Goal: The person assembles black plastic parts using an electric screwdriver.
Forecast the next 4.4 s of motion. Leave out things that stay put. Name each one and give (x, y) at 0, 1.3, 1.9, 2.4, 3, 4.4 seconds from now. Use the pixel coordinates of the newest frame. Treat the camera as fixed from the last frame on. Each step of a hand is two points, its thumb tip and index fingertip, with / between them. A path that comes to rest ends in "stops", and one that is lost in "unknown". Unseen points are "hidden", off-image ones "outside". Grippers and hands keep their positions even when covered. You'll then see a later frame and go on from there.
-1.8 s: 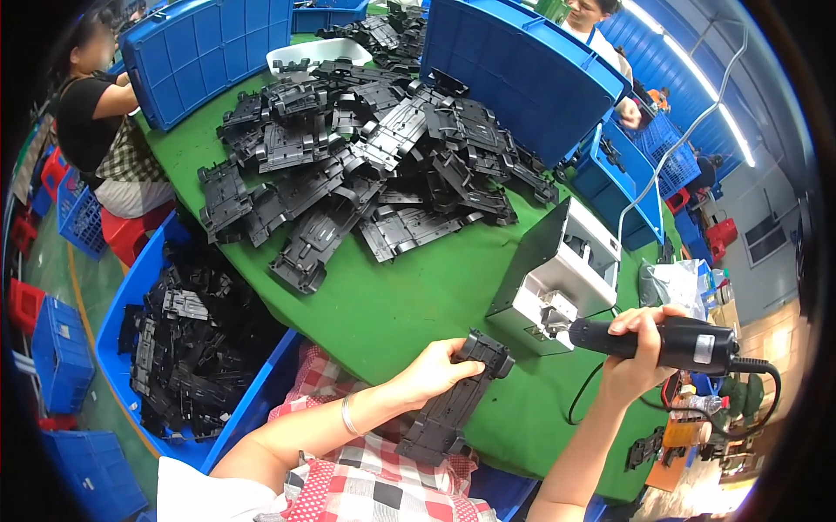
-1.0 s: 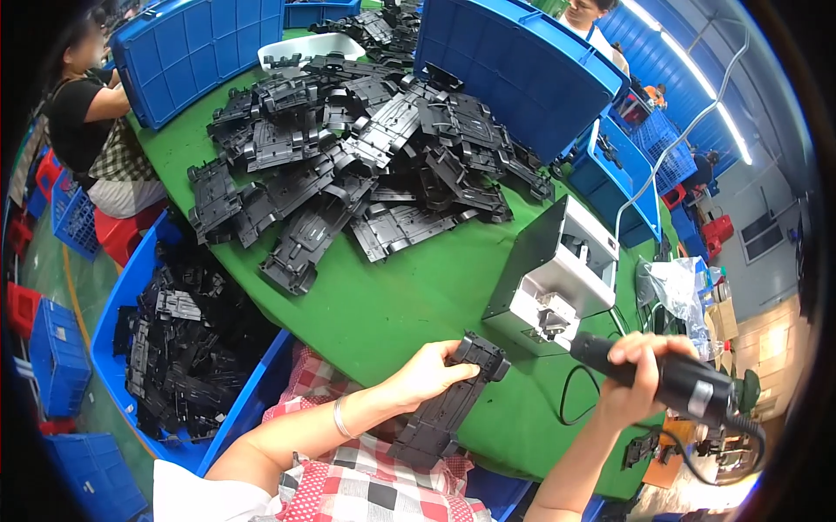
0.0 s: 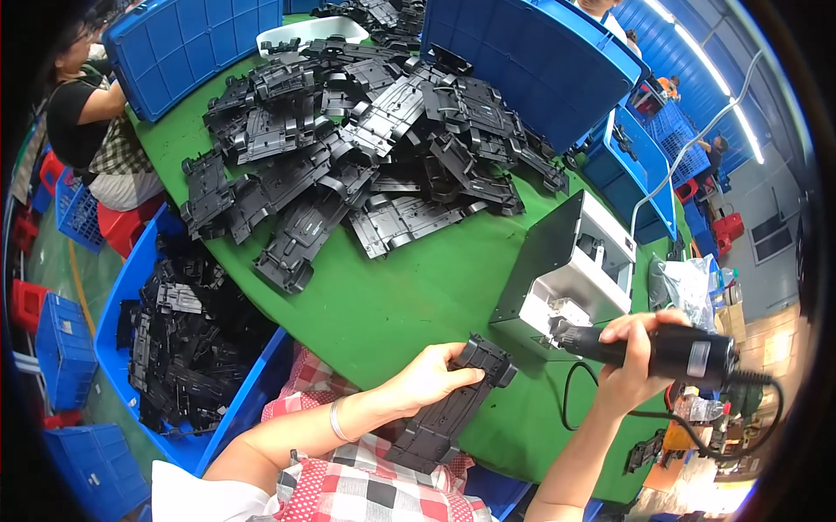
black electric screwdriver: (649, 350) (718, 379) (654, 344) (616, 382) (710, 301) (604, 390)
right hand: (636, 323)/(667, 307) (741, 356)/(755, 341) (641, 325)/(660, 303) (611, 366)/(635, 341) (702, 269)/(715, 261) (588, 369)/(619, 354)

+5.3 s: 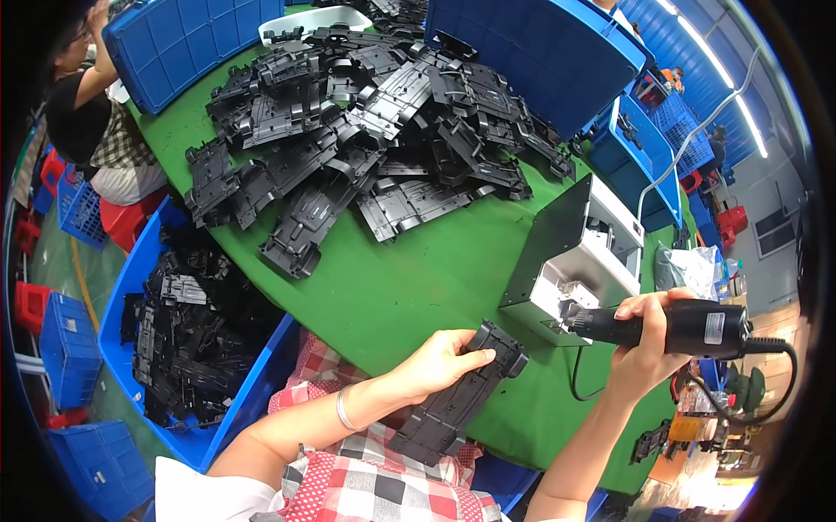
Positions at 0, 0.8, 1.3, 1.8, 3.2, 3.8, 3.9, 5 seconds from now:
black electric screwdriver: (664, 326) (592, 365) (671, 359) (662, 333) (663, 332) (590, 377) (590, 377) (620, 401)
black plastic toy car chassis: (460, 394) (455, 401) (444, 415) (457, 298) (448, 290) (445, 292) (445, 292) (344, 315)
left hand: (494, 355)/(498, 355) (495, 356)/(500, 357) (419, 478)/(451, 450) (469, 350)/(477, 334) (473, 337)/(480, 326) (475, 334)/(483, 327) (474, 334)/(481, 327) (373, 368)/(381, 329)
right hand: (655, 303)/(678, 287) (542, 344)/(578, 331) (674, 334)/(695, 320) (662, 311)/(673, 295) (654, 305)/(675, 294) (576, 360)/(610, 337) (571, 361)/(604, 340) (622, 383)/(643, 369)

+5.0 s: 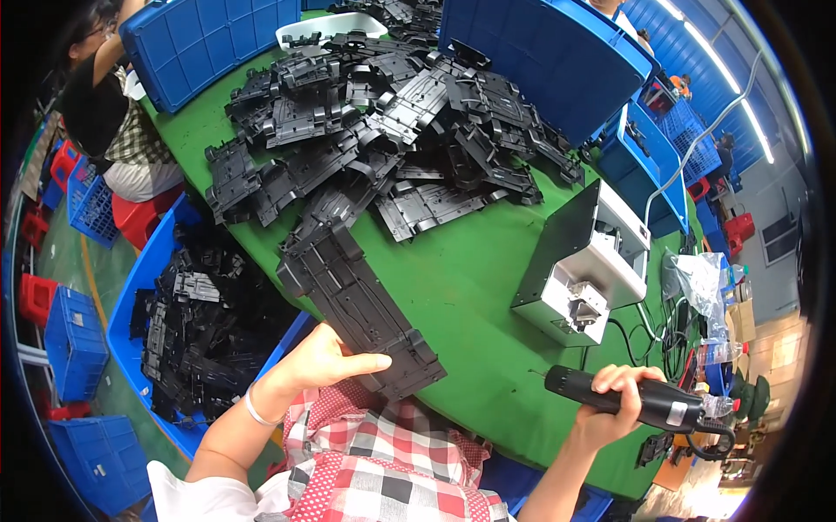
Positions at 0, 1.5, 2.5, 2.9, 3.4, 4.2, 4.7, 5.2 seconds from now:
black electric screwdriver: (627, 397) (746, 333) (704, 462) (665, 443) (618, 457) (636, 432) (686, 377) (670, 292)
black plastic toy car chassis: (361, 311) (463, 409) hidden hidden hidden hidden hidden hidden
black plastic toy car chassis: (487, 98) (487, 98) (487, 98) (487, 98) (491, 119) (512, 238) (470, 359) (474, 381)
left hand: (388, 363)/(396, 325) (463, 459)/(473, 439) (529, 384)/(538, 379) (596, 306)/(599, 301) (508, 141)/(503, 104) (532, 249)/(545, 183) (502, 330)/(510, 301) (505, 350)/(512, 339)
right hand: (629, 379)/(649, 366) (766, 310)/(770, 297) (712, 450)/(728, 430) (679, 431)/(691, 410) (622, 450)/(636, 433) (648, 420)/(658, 405) (684, 354)/(711, 342) (657, 273)/(668, 263)

